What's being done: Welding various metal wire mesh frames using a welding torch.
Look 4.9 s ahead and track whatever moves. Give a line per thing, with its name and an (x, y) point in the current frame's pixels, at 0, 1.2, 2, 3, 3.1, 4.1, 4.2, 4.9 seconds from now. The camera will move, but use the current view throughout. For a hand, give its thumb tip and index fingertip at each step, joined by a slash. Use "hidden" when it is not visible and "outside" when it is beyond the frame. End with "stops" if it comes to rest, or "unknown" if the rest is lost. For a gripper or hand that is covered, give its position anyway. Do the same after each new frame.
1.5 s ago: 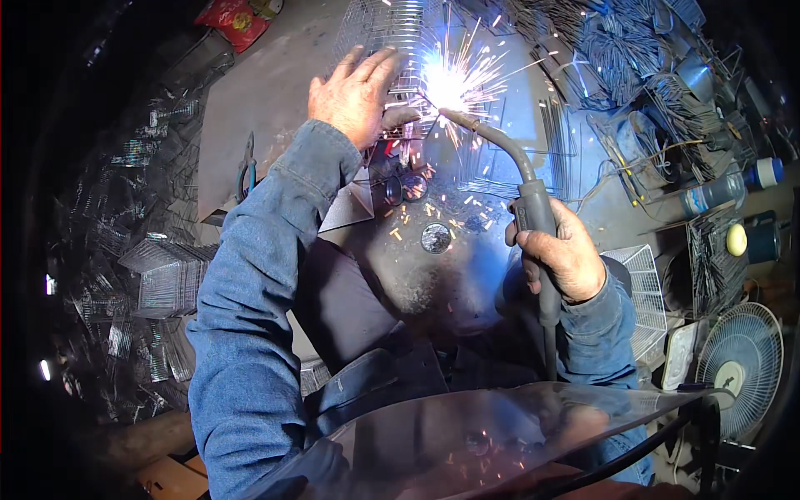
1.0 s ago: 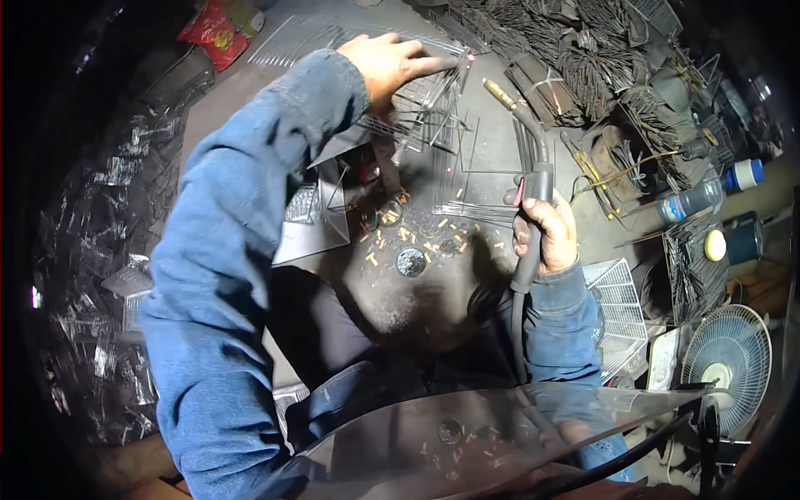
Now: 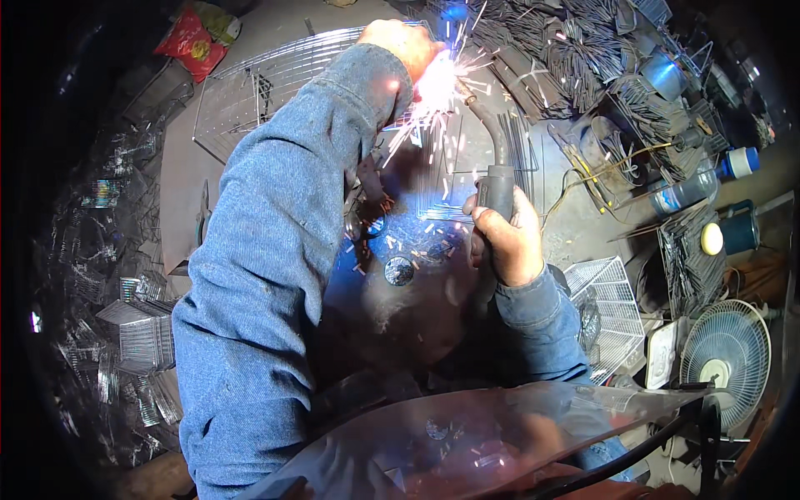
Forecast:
welding torch: (499, 181) (477, 185) (477, 182) (444, 339) (440, 351) stops
long bent wire mesh frame: (306, 80) (299, 88) (302, 84) (178, 78) (301, 94) (307, 90) (308, 92) (290, 108)
small wire mesh end panel: hidden hidden hidden hidden hidden (584, 315) (591, 316) (314, 170)
metal rod welding jig: (375, 119) (358, 119) (363, 119) (296, 107) stops
left hand: (419, 68)/(431, 52) (406, 86)/(419, 37) (379, 58)/(413, 35) outside (235, 20)/(240, 10) (302, 71)/(292, 45) (304, 69)/(297, 43) (257, 172)/(239, 140)
right hand: (485, 211)/(481, 200) (475, 203)/(456, 203) (473, 198)/(460, 191) (561, 313)/(560, 305) (579, 323)/(590, 330) (592, 333)/(595, 333) (602, 328)/(600, 330) (373, 180)/(394, 158)

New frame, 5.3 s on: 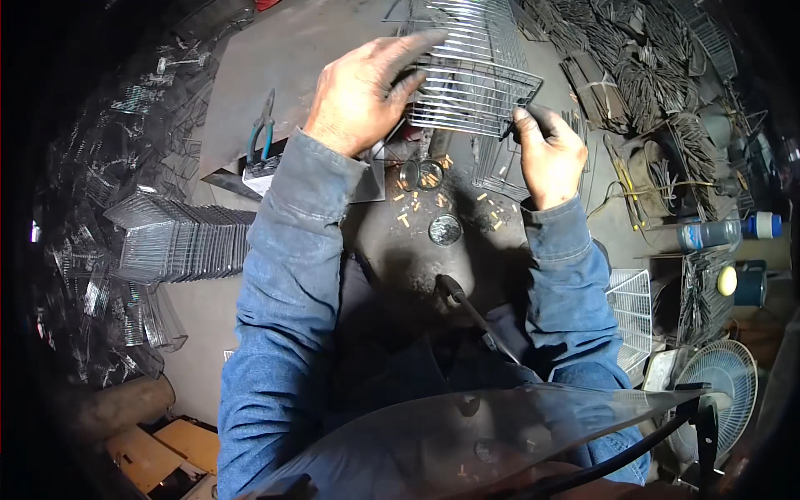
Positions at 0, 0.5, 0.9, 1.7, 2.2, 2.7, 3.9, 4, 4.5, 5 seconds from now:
welding torch: (490, 337) (490, 337) (501, 322) (521, 291) (596, 232) (588, 229) (547, 241) (547, 241) (534, 242) (656, 171)
long bent wire mesh frame: (465, 44) (466, 34) (471, 42) (457, 35) (463, 41) (457, 40) (459, 67) (457, 67) (467, 52) (475, 38)
small wire mesh end panel: (470, 97) (475, 113) (462, 110) (432, 107) (437, 108) (432, 105) (434, 110) (433, 109) (493, 95) (545, 88)
metal rod welding jig: (419, 44) (419, 44) (419, 44) (419, 44) (419, 44) (419, 44) (419, 44) (425, 47) (454, 64) (481, 81)
left hand: (422, 78)/(441, 41) (483, 101)/(476, 43) (479, 107)/(487, 48) (443, 105)/(457, 43) (442, 104)/(455, 41) (437, 104)/(441, 47) (429, 100)/(446, 38) (428, 100)/(446, 39) unknown
right hand: (520, 116)/(527, 110) (517, 130)/(522, 131) (506, 131)/(511, 132) (520, 311)/(508, 262) (583, 264)/(572, 238) (573, 261)/(559, 228) (540, 267)/(524, 248) (540, 266)/(523, 247) (522, 273)/(515, 249) (640, 177)/(626, 171)

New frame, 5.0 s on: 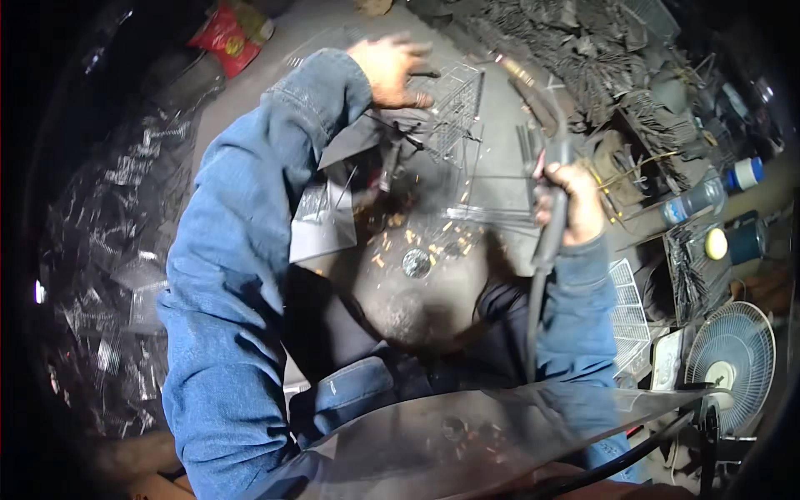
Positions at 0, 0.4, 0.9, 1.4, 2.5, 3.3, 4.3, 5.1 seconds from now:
welding torch: (559, 156) (537, 154) (530, 153) (527, 152) (535, 169) (532, 196) hidden hidden
long bent wire mesh frame: (381, 87) (376, 65) (371, 66) (364, 69) (369, 69) (382, 79) hidden hidden
small wire mesh end panel: (452, 112) (476, 81) (475, 79) (470, 79) (474, 82) (468, 75) hidden hidden
long bent wire mesh frame: hidden hidden hidden hidden hidden hidden (113, 325) (138, 315)
metal rod welding jig: (400, 122) (434, 102) (431, 105) (425, 108) (424, 105) (382, 111) (389, 119) (389, 119)
left hand: (430, 112)/(435, 74) (445, 85)/(487, 49) (449, 88)/(487, 49) (452, 77)/(457, 48) (445, 54)/(473, 35) (397, 117)/(396, 65) unknown
right hand: (556, 167)/(544, 166) (523, 170)/(521, 165) (512, 168)/(516, 162) (511, 170)/(514, 162) (520, 185)/(519, 184) (533, 195)/(528, 193) (512, 183)/(507, 177) (487, 299)/(484, 302)

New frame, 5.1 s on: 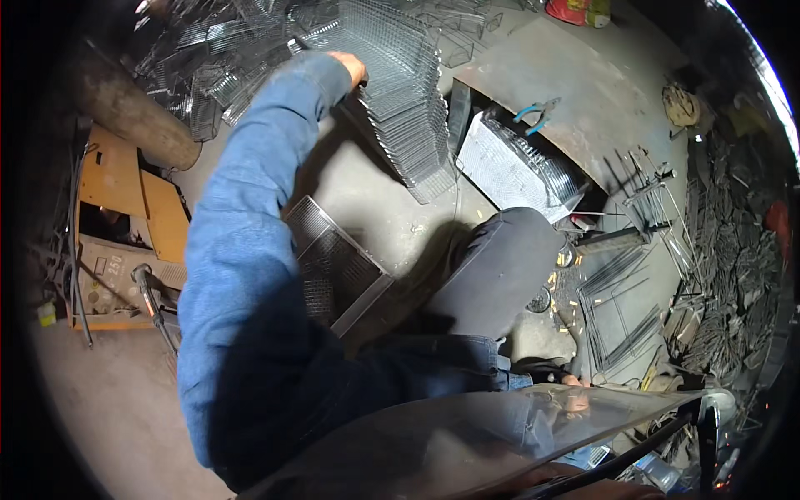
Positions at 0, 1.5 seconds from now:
long bent wire mesh frame: (372, 44) (704, 215)
left hand: (350, 89)/(360, 82) (666, 137)/(651, 127)
right hand: (569, 377)/(562, 375) (728, 274)/(725, 274)

